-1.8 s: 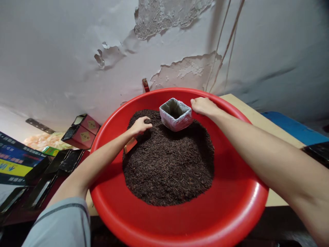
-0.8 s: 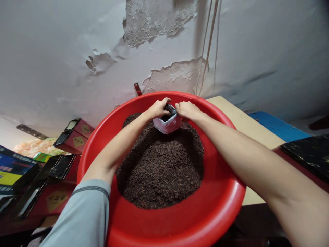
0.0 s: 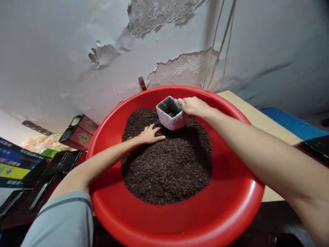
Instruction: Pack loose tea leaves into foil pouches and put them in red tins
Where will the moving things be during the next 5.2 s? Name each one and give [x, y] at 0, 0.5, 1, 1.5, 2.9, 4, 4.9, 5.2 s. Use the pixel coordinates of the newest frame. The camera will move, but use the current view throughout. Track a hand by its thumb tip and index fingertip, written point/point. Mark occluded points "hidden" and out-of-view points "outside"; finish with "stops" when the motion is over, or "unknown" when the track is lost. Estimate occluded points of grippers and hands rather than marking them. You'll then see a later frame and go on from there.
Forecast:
left hand: [163, 136]/[160, 127] [157, 137]/[156, 131] [149, 130]/[152, 129] [169, 97]/[167, 99] [153, 127]/[151, 127] [173, 106]/[178, 98] [161, 156]/[158, 141] [158, 158]/[161, 144]

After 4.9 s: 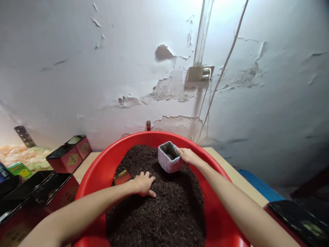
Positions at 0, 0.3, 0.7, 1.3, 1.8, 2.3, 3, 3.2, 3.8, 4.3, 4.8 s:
red tin lined with foil pouch: [170, 157] [171, 157] [170, 157] [170, 157] [173, 151] [171, 155] [172, 158] [171, 158] [170, 156] stops
left hand: [156, 199]/[154, 180] [153, 201]/[156, 185] [154, 202]/[157, 187] [154, 204]/[156, 187] [151, 197]/[158, 187] [153, 161]/[154, 156] [173, 144]/[173, 140] [172, 145]/[174, 143] [154, 159]/[149, 152] [152, 172]/[150, 168] [161, 143]/[161, 141]

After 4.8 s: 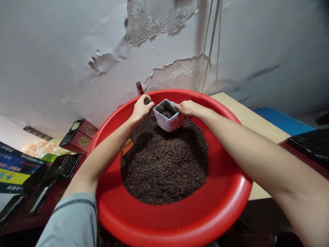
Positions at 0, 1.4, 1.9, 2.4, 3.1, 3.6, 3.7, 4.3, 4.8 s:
left hand: [153, 105]/[151, 103] [169, 114]/[173, 114] [166, 115]/[173, 114] [169, 116]/[174, 114] [168, 117]/[172, 120] unknown

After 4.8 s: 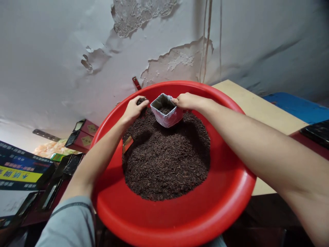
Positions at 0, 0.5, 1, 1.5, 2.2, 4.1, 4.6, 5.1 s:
left hand: [149, 102]/[148, 102] [167, 85]/[165, 83] [163, 96]/[165, 90] [163, 101]/[166, 96] [150, 127]/[147, 122] [162, 109]/[151, 93] [159, 134]/[153, 132] [155, 113]/[153, 117]

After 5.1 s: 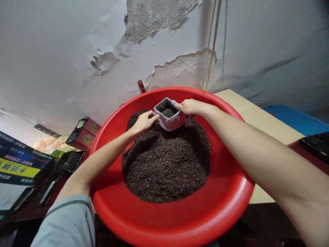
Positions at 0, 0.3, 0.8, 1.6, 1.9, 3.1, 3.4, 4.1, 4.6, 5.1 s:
left hand: [159, 116]/[156, 119] [166, 87]/[165, 95] [166, 81]/[168, 95] [168, 114]/[162, 100] [165, 139]/[160, 132] [161, 82]/[162, 93] [166, 85]/[167, 92] [170, 103]/[173, 93] [160, 129]/[153, 123] [162, 134]/[158, 137]

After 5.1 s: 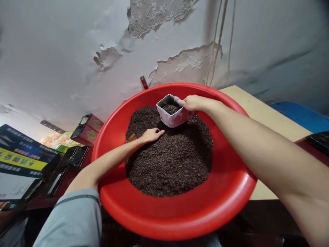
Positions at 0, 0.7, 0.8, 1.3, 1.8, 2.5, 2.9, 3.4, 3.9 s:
left hand: [165, 131]/[160, 134] [161, 130]/[160, 131] [159, 123]/[159, 125] [158, 77]/[160, 85] [166, 85]/[164, 88] [170, 108]/[168, 100] [166, 104]/[165, 101] [169, 105]/[166, 102] [168, 102]/[167, 95]

